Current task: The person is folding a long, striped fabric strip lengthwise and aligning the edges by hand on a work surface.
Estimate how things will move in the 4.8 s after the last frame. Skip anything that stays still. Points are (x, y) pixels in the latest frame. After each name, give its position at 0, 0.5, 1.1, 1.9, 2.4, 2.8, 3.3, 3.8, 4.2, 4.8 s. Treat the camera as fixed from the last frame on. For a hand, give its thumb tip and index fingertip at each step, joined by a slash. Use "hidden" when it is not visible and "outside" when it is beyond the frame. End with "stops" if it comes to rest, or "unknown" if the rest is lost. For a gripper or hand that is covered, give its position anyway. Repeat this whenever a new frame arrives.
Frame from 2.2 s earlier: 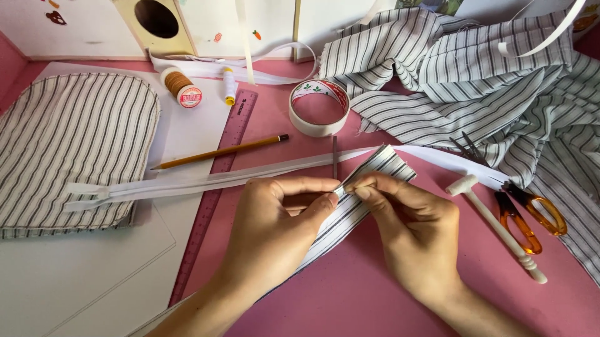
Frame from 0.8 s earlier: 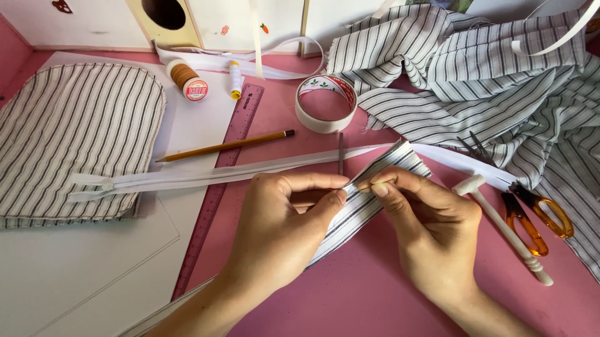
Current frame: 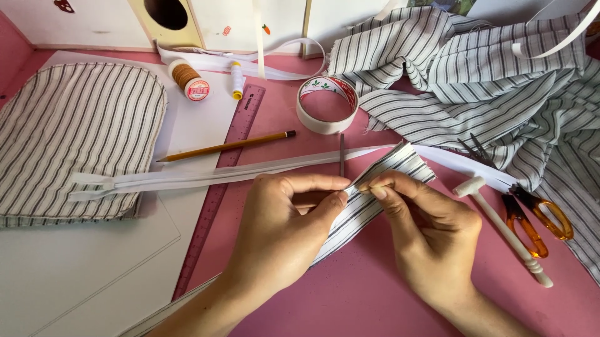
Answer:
left hand: (345, 192)/(355, 182) (345, 193)/(355, 181) (345, 192)/(356, 182) (339, 197)/(354, 187) (347, 193)/(357, 185) (347, 194)/(354, 182) (346, 193)/(355, 183) (341, 199)/(356, 186) (340, 198)/(356, 190) (333, 204)/(356, 199)
right hand: (379, 190)/(370, 184) (378, 189)/(369, 187) (376, 188)/(367, 189) (369, 205)/(353, 196) (372, 188)/(363, 188) (385, 184)/(376, 188) (378, 186)/(369, 187) (375, 189)/(368, 189) (375, 194)/(365, 192) (372, 211)/(360, 204)

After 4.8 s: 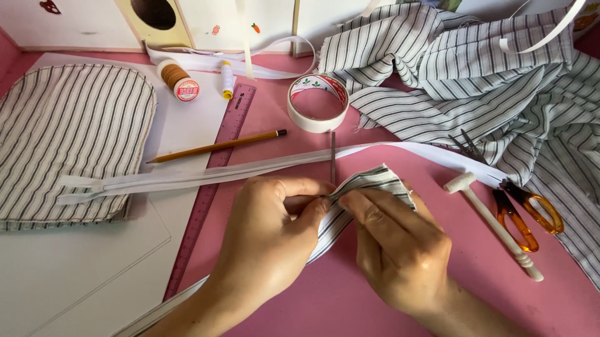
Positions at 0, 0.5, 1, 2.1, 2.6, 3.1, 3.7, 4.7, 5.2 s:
long striped fabric strip: (327, 232) (331, 228) (325, 229) (320, 235) (320, 237) (325, 230) (339, 216) (308, 280) (255, 290)
left hand: (322, 203)/(345, 197) (332, 207)/(333, 174) (330, 198)/(332, 208) (338, 200)/(332, 204) (335, 207)/(331, 205) (324, 203)/(329, 199) (344, 185)/(348, 180) (388, 220)/(389, 200) outside
right hand: (361, 209)/(347, 202) (363, 197)/(346, 193) (376, 182)/(369, 182) (367, 190)/(360, 189) (367, 192)/(356, 196) (359, 203)/(347, 192) (394, 187)/(374, 177) (440, 173)/(419, 178) (482, 190)/(473, 188)

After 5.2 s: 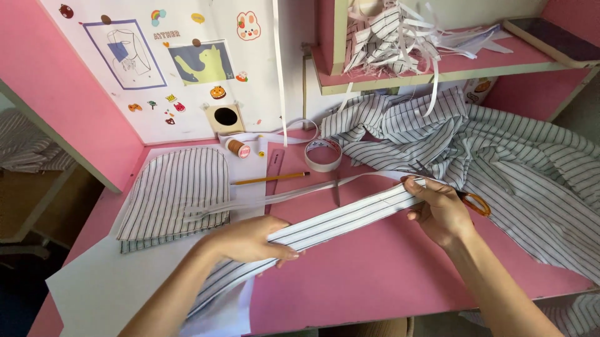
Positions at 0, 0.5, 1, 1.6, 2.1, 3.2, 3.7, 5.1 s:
long striped fabric strip: (305, 235) (285, 236) (274, 241) (273, 238) (259, 222) (262, 231) (268, 228) (323, 219)
thin metal sewing needle: hidden hidden hidden (357, 215) (345, 198) (336, 201) (338, 196) hidden
left hand: (295, 248)/(292, 251) (261, 237)/(246, 269) (247, 260)/(237, 232) (349, 229)/(345, 218) (329, 196)/(330, 202) (325, 199)/(328, 207) (326, 193)/(321, 202) (336, 197)/(343, 199)
right hand: (408, 181)/(405, 182) (417, 192)/(415, 196) (401, 207)/(400, 211) (395, 204)/(391, 196) (379, 188)/(358, 176) (363, 181)/(362, 177) (371, 177)/(370, 172) (349, 191)/(346, 191)

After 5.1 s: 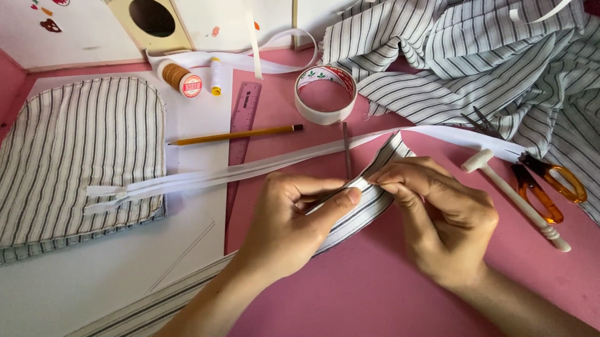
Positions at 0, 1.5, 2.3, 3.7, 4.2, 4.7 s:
long striped fabric strip: (330, 238) (333, 236) (331, 238) (327, 238) (337, 222) (354, 176)
left hand: (358, 192)/(369, 192) (354, 193)/(358, 209) (354, 193)/(361, 189) (342, 193)/(353, 195) (338, 195)/(348, 188) (339, 209)/(349, 187)
right hand: (389, 185)/(381, 181) (400, 183)/(393, 182) (392, 189)/(387, 182) (355, 187)/(354, 184) (365, 198)/(362, 194) (364, 194)/(354, 192)

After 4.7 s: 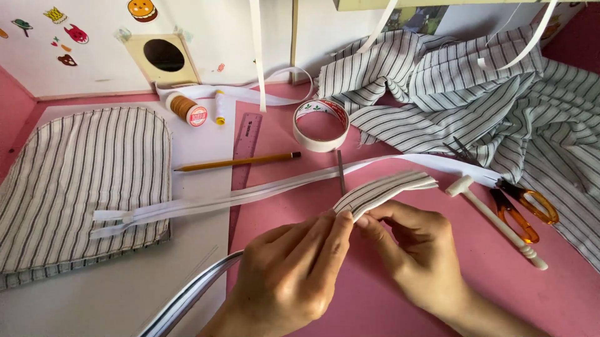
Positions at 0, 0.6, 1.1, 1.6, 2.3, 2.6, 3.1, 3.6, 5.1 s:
long striped fabric strip: (351, 204) (337, 243) (336, 247) (330, 247) (328, 250) (327, 250) (327, 251) (330, 252) (331, 240)
left hand: (339, 235)/(347, 215) (336, 213)/(343, 208) (338, 219)/(346, 217) (336, 219)/(343, 218) (335, 220)/(346, 230) (334, 220)/(347, 227) (332, 221)/(346, 221) (328, 226)/(344, 213) (334, 211)/(338, 206)

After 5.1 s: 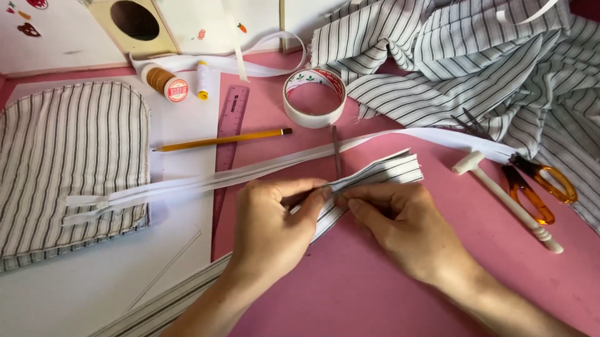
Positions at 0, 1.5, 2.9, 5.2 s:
long striped fabric strip: (323, 223) (316, 228) (316, 230) (122, 302)
thin metal sewing needle: (339, 195) (337, 197) (339, 199) (331, 259)
left hand: (326, 191)/(331, 186) (320, 191)/(333, 190) (321, 193)/(335, 196) (287, 235)/(316, 242)
right hand: (350, 204)/(336, 197) (351, 208)/(336, 206) (350, 206)/(335, 207) outside

